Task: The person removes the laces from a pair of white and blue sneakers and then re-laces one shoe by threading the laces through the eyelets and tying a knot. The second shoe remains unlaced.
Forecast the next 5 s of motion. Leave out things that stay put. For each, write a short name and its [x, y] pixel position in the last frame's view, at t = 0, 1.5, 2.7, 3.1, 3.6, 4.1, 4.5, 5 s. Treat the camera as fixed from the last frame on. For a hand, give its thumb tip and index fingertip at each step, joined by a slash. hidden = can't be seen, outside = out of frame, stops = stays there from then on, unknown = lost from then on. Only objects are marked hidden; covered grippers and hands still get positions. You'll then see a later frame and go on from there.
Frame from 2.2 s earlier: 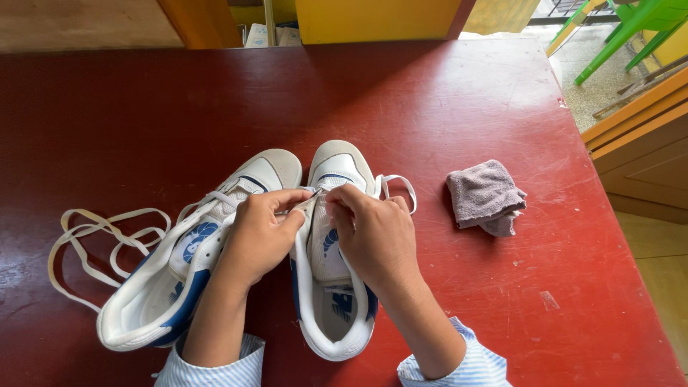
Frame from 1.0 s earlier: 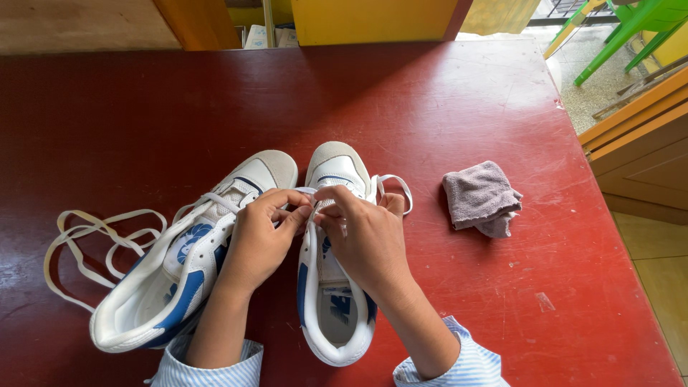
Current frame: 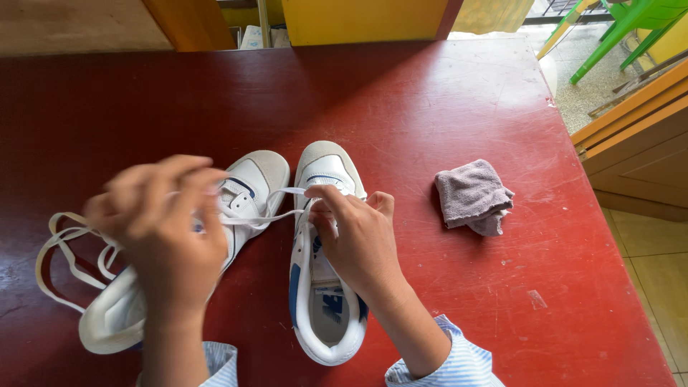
white shoelace: [277, 214] [326, 203] [274, 212] [251, 208] [296, 205] [291, 191] [309, 182] [322, 197]
left hand: [213, 194]/[229, 186] [284, 202]/[283, 204] [235, 220]/[233, 199] [158, 201]/[178, 192] [288, 219]/[288, 223] [287, 177]/[308, 176] [341, 210]/[343, 213] [259, 190]/[276, 202]
right hand: [316, 214]/[310, 194] [365, 207]/[362, 196] [326, 233]/[321, 188] [332, 229]/[334, 182] [330, 227]/[334, 182] [328, 228]/[326, 189] [381, 195]/[344, 196] [475, 158]/[457, 164]

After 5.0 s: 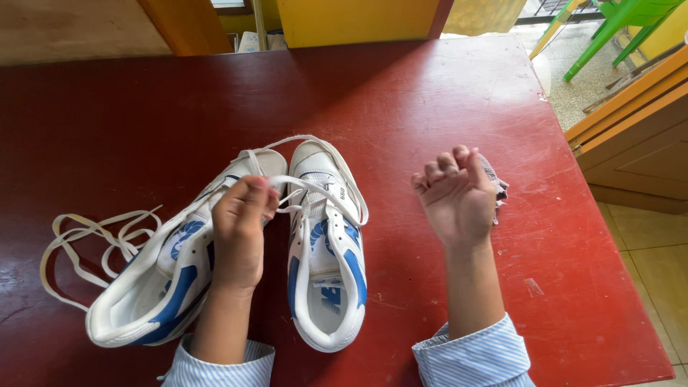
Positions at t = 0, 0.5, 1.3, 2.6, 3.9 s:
white shoelace: [323, 190] [310, 202] [313, 180] [312, 189] [322, 192]
left hand: [262, 183]/[279, 196] [272, 184]/[280, 193] [346, 215]/[344, 201] [320, 206]/[319, 201] [337, 212]/[331, 214]
right hand: [469, 151]/[452, 156] [346, 206]/[335, 199] [351, 206]/[353, 191] [341, 213]/[342, 205] [362, 211]/[354, 207]

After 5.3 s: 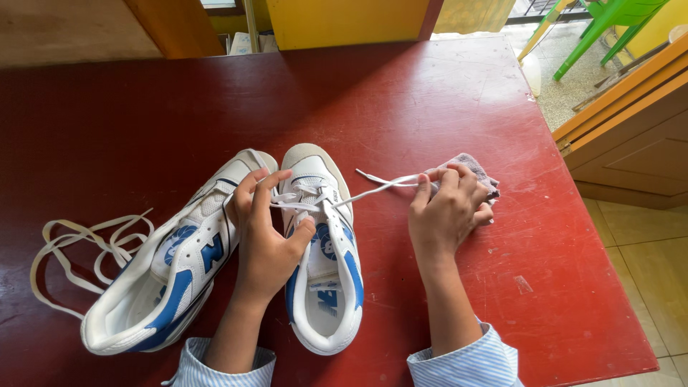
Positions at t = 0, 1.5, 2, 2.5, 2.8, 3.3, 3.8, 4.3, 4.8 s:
white shoelace: [342, 202] [339, 204] [338, 198] [341, 205] [303, 195] [303, 194] [278, 212] [254, 212] [270, 212]
left hand: [310, 224]/[289, 176] [298, 212]/[291, 209] [294, 209]/[290, 215] [279, 210]/[281, 217] [286, 211]/[284, 217] [286, 211]/[285, 224] [208, 195]/[200, 189] [155, 204]/[168, 204] [178, 210]/[184, 218]
right hand: [421, 172]/[427, 173] [363, 195]/[366, 187] [364, 188]/[364, 189] [363, 169]/[367, 167] [303, 218]/[307, 213] [305, 221]/[306, 217] [306, 221]/[303, 215] [306, 215]/[308, 213] [316, 223]/[311, 210]

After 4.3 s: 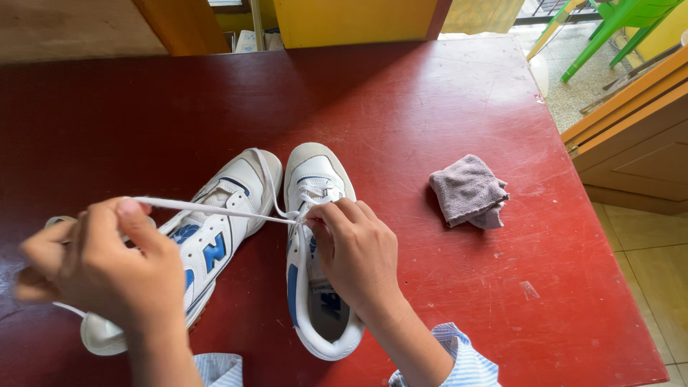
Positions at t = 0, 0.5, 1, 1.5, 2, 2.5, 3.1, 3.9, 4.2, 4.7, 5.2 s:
white shoelace: [258, 216] [274, 216] [299, 215] [301, 215] [299, 202] [317, 199] [299, 211] [294, 204] [309, 203] [317, 211] [318, 215]
left hand: [158, 207]/[172, 207] [181, 213]/[188, 220] [282, 228]/[285, 221] [284, 220]/[277, 238] [316, 225]/[317, 226] [249, 216]/[263, 219] [257, 224]/[189, 186] [324, 219]/[325, 205] [300, 215]/[295, 189] [328, 232]/[323, 227] [322, 236]/[313, 234]
right hand: [311, 221]/[313, 219] [321, 229]/[317, 216] [328, 225]/[327, 212] [326, 225]/[325, 215] [324, 224]/[312, 208] [429, 177]/[422, 188] [399, 183]/[378, 193] [336, 230]/[340, 211] [351, 220]/[347, 204] [346, 223]/[344, 212] [347, 224]/[342, 214]

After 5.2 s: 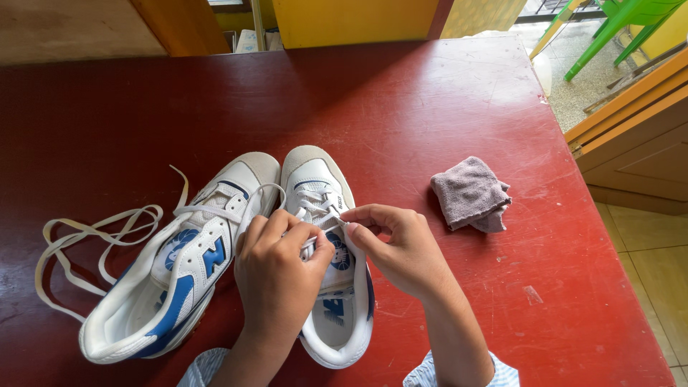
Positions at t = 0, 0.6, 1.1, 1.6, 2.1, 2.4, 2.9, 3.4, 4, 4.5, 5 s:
white shoelace: [320, 219] [319, 212] [352, 217] [341, 221] [334, 224] [334, 219] [330, 218] [329, 217] [307, 213] [311, 216] [289, 232]
left hand: [324, 240]/[315, 238] [333, 229]/[331, 223] [327, 243]/[292, 187] [314, 241]/[288, 184] [269, 203]/[291, 199] [271, 202]/[276, 229] [304, 217]/[280, 208] [302, 236]/[297, 242] [296, 233]/[297, 243] [297, 235]/[302, 237] [185, 215]/[198, 213]
right hand: [350, 228]/[344, 217] [352, 219]/[341, 210] [493, 176]/[491, 174] [400, 192]/[396, 191] [356, 223]/[354, 213] [413, 181]/[415, 188] [449, 181]/[445, 181] [416, 194]/[422, 189] [316, 245]/[319, 233] stops

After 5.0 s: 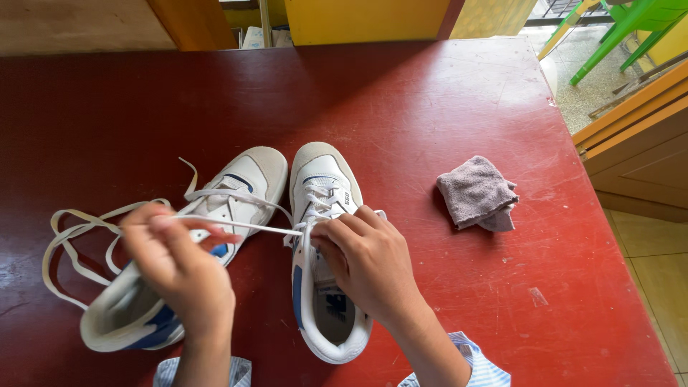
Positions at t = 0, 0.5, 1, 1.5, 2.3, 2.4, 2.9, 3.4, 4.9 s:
white shoelace: [288, 230] [280, 231] [296, 231] [306, 219] [301, 223] [295, 223] [302, 212] [296, 221] [294, 229]
left hand: [185, 210]/[198, 208] [170, 214]/[179, 219] [271, 239]/[268, 240] [299, 249]/[305, 233] [278, 241]/[273, 236] [289, 230]/[284, 198] [305, 236]/[262, 177] [320, 245]/[277, 183] [221, 209]/[235, 202]
right hand: [318, 242]/[318, 234] [316, 240]/[317, 234] [316, 238]/[318, 229] [326, 237]/[322, 228] [332, 232]/[329, 224] [330, 231]/[328, 224] [318, 248]/[308, 230] [323, 263]/[306, 242] [328, 224]/[326, 204]

